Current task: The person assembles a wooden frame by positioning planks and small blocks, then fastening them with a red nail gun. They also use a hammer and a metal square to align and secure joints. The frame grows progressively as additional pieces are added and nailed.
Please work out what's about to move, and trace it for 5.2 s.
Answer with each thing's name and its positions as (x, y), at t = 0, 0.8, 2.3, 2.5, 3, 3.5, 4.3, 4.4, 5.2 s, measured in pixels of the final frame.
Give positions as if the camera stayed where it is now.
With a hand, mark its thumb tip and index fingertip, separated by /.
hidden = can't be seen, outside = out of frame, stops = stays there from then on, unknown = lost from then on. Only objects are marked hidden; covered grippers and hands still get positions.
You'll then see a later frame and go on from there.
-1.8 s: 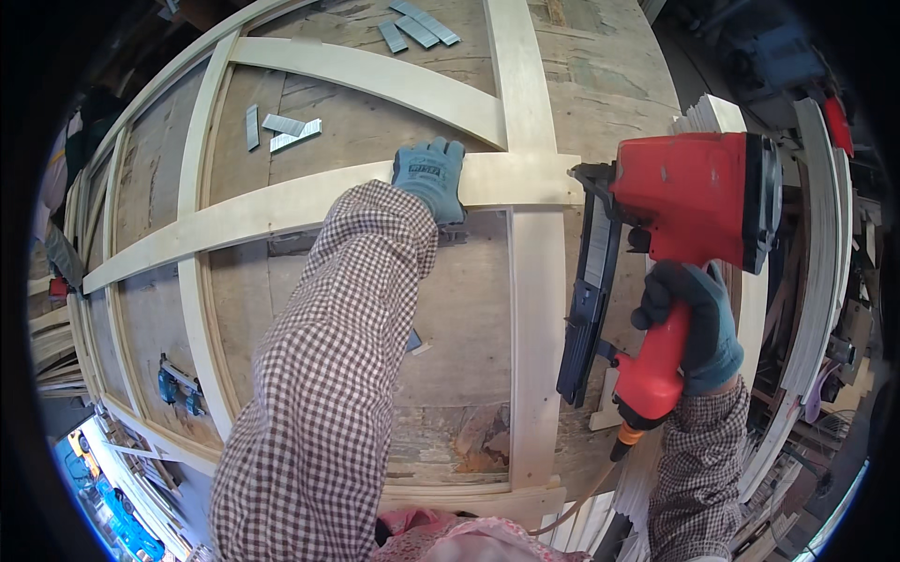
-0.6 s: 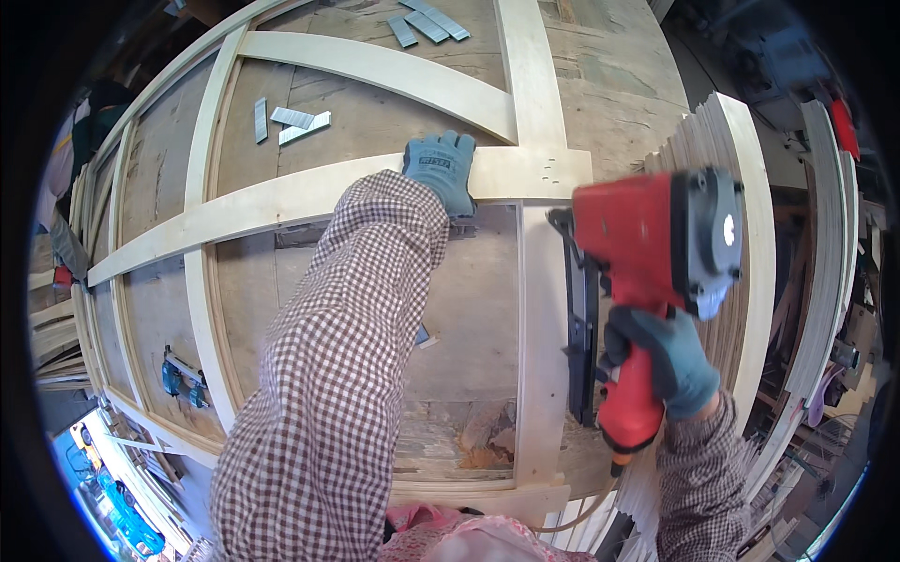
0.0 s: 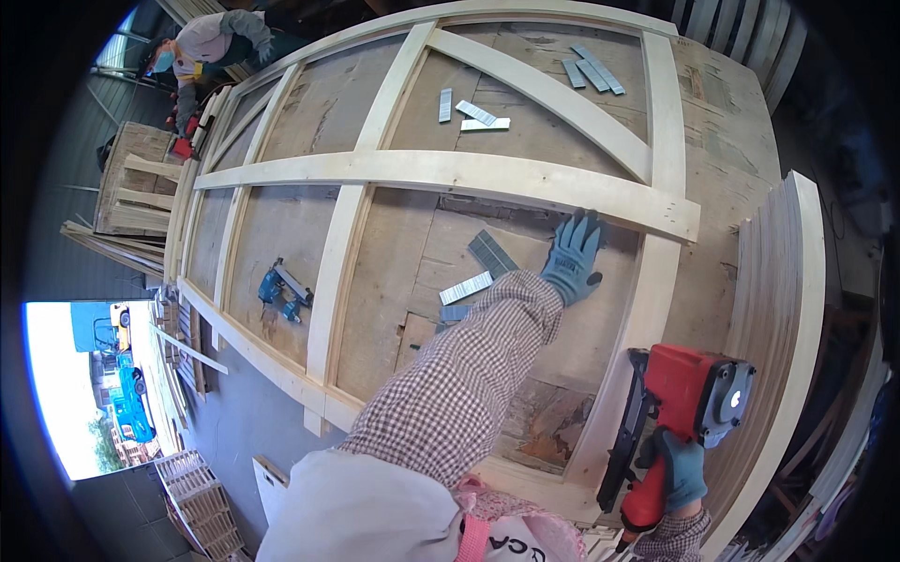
red nail gun: (675, 419) (654, 492) (306, 470) (322, 477) (358, 491) (338, 471) (352, 466) (350, 466) (258, 382)
light wooden cross plank: (360, 169) (360, 169) (390, 311) (394, 320) (386, 305) (352, 202) (347, 216) stops
light wooden cross plank: (245, 180) (245, 180) (245, 180) (245, 180) (245, 180) (245, 180) (245, 180) (245, 180) (294, 161)
left hand: (600, 279)/(602, 224) (338, 425)/(310, 406) (339, 407)/(340, 400) (340, 405)/(341, 400) (348, 397)/(347, 396) (345, 407)/(346, 400) (303, 390)/(307, 384) (294, 389)/(297, 382) (237, 323)/(243, 326)
right hand: (664, 433)/(663, 429) (637, 501)/(642, 494) (305, 486)/(318, 463) (314, 493)/(331, 476) (335, 498)/(366, 496) (324, 486)/(340, 480) (344, 497)/(356, 482) (342, 495)/(353, 479) (255, 407)/(258, 400)

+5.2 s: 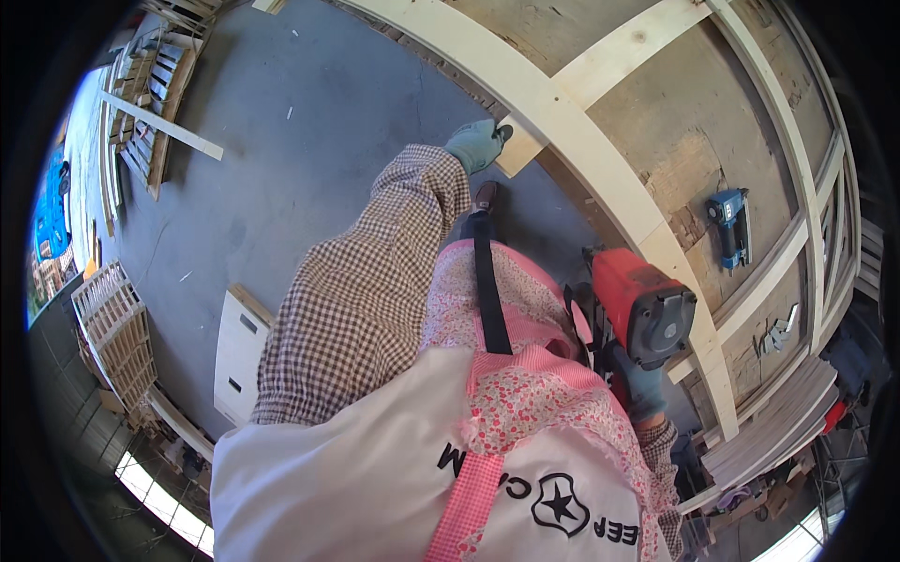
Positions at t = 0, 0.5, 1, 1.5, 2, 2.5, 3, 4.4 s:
red nail gun: (633, 312) (604, 257) (571, 256) (530, 266) (490, 251) (525, 272) (548, 258) (555, 223)
light wooden cross plank: (682, 11) (670, 28) (613, 73) (614, 75) (615, 77) (628, 64) (624, 62) (693, 10)
left hand: (509, 127)/(497, 133) (507, 131)/(491, 134) (500, 144)/(495, 141) (511, 145)/(493, 145) (512, 148)/(493, 145) (511, 150)/(491, 149) (495, 143)/(488, 145) (494, 103)/(533, 72)
right hand: (617, 353)/(624, 341) (580, 292)/(592, 267) (540, 281)/(558, 264) (497, 295)/(522, 273) (465, 286)/(493, 263) (484, 304)/(526, 284) (505, 286)/(545, 272) (513, 236)/(544, 221)

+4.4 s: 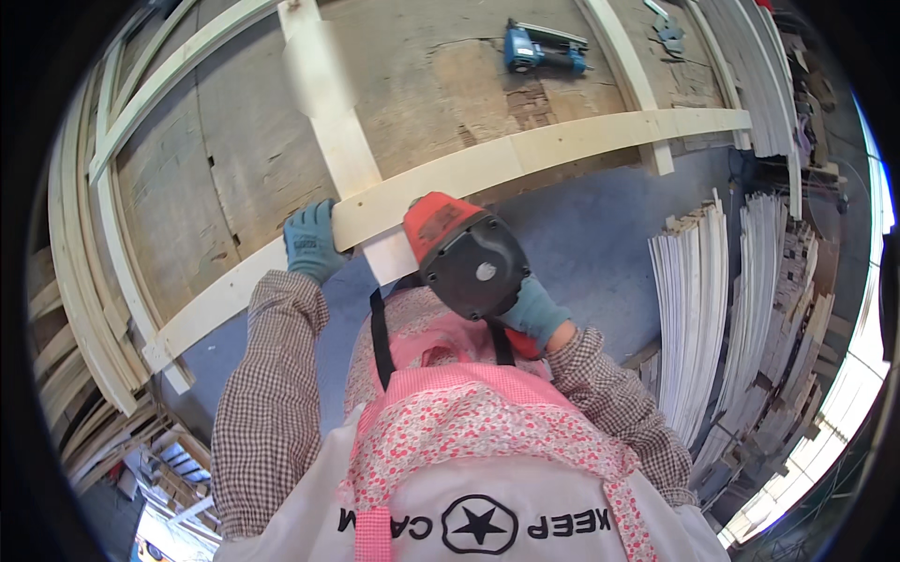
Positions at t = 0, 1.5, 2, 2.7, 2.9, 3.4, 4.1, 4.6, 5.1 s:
red nail gun: (467, 260) (497, 240) (500, 234) (459, 219) (463, 228) (464, 230) outside outside outside
left hand: (344, 250)/(325, 206) (355, 247)/(340, 207) (358, 249)/(339, 205) (359, 251)/(335, 206) (358, 250)/(337, 206) (358, 249)/(340, 206) (318, 222)/(309, 218) stops
right hand: (463, 304)/(462, 267) (473, 266)/(464, 243) (493, 268)/(487, 260) (461, 257)/(473, 274) (468, 263)/(479, 283) (469, 272)/(462, 261) outside outside outside

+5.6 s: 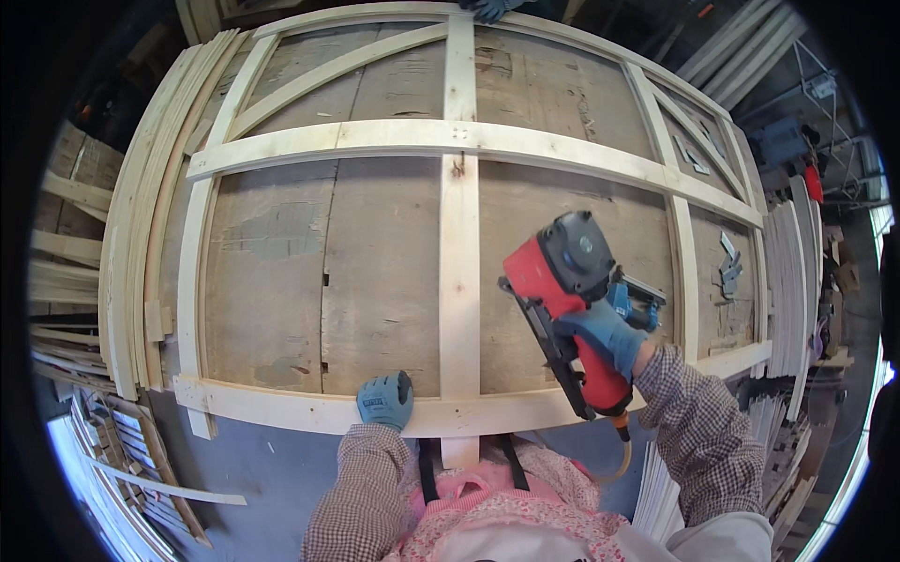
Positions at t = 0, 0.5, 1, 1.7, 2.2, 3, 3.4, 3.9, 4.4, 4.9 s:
red nail gun: (565, 295) (649, 510) (663, 510) (704, 480) (724, 438) (718, 395) (710, 396) (718, 402) (732, 409) (722, 389)
light wooden cross plank: (675, 194) (675, 194) (675, 194) (643, 262) (651, 262) (686, 208) (700, 278) stops
left hand: (406, 387)/(397, 380) (414, 377)/(408, 361) (628, 399)/(621, 401) (656, 392)/(640, 396) (648, 390)/(636, 389) (648, 389)/(633, 399) (669, 399)/(665, 383) (637, 391)/(640, 355) stops
right hand: (557, 320)/(553, 307) (637, 523)/(640, 514) (653, 523)/(652, 519) (696, 492)/(699, 483) (716, 462)/(717, 447) (715, 404)/(712, 413) (710, 409)/(708, 411) (713, 413)/(711, 411) (728, 426)/(724, 430) (720, 406)/(715, 412)

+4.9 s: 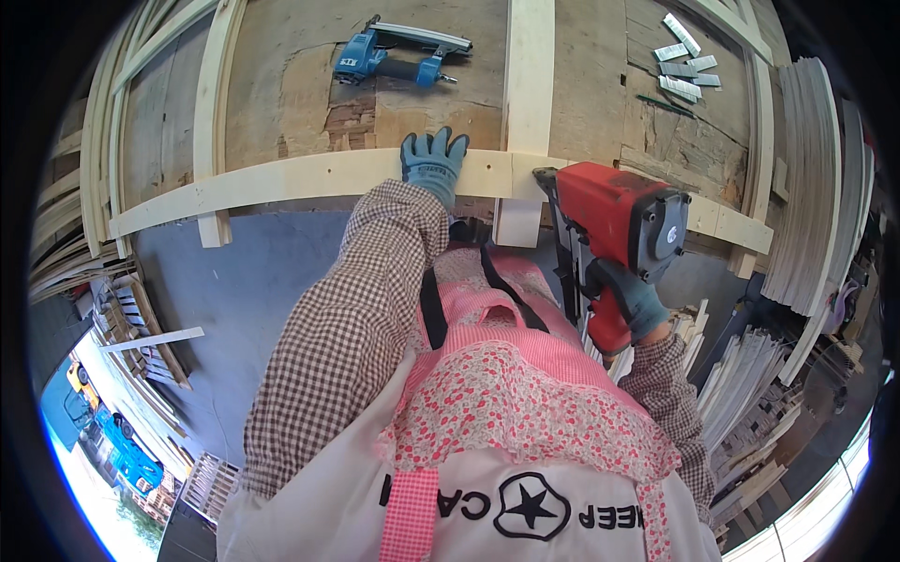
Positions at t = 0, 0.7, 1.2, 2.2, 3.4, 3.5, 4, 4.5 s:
red nail gun: (613, 236) (604, 233) (601, 239) (627, 275) outside outside outside (637, 28)
left hand: (447, 189)/(460, 134) (453, 198)/(461, 142) (495, 190)/(465, 136) (444, 143)/(429, 115) (509, 173)/(498, 164) (508, 173)/(497, 165) (510, 170)/(497, 164) (500, 164)/(490, 158)
right hand: (599, 264)/(592, 275) (590, 268)/(588, 273) (583, 269)/(581, 280) (607, 311)/(609, 289) outside outside outside (641, 45)/(645, 55)

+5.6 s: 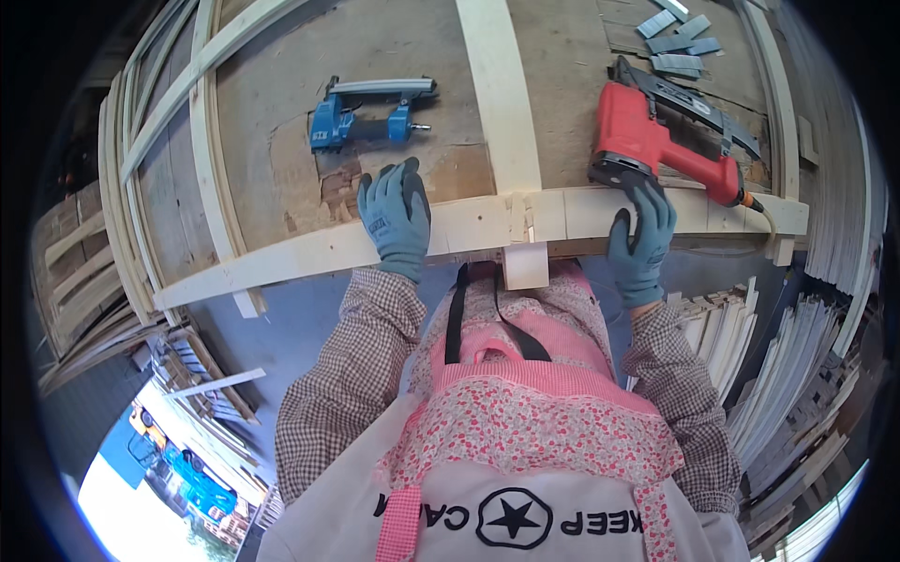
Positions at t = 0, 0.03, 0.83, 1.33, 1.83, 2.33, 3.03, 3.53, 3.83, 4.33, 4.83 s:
left hand: (423, 195)/(412, 169) (413, 194)/(400, 169) (438, 221)/(430, 205) (438, 217)/(430, 206) (441, 214)/(433, 207) (446, 202)/(439, 204) (446, 200)/(442, 202) (448, 194)/(442, 200) (447, 198)/(440, 203) (436, 200)/(427, 199) (439, 201)/(430, 202)
right hand: (617, 208)/(623, 174) (599, 223)/(601, 190) (492, 233)/(486, 164) (522, 241)/(525, 189) (530, 245)/(528, 195) (527, 243)/(530, 184) (523, 246)/(522, 189) (528, 242)/(527, 187) (530, 257)/(527, 191) (529, 244)/(529, 174) (524, 191)/(506, 161)

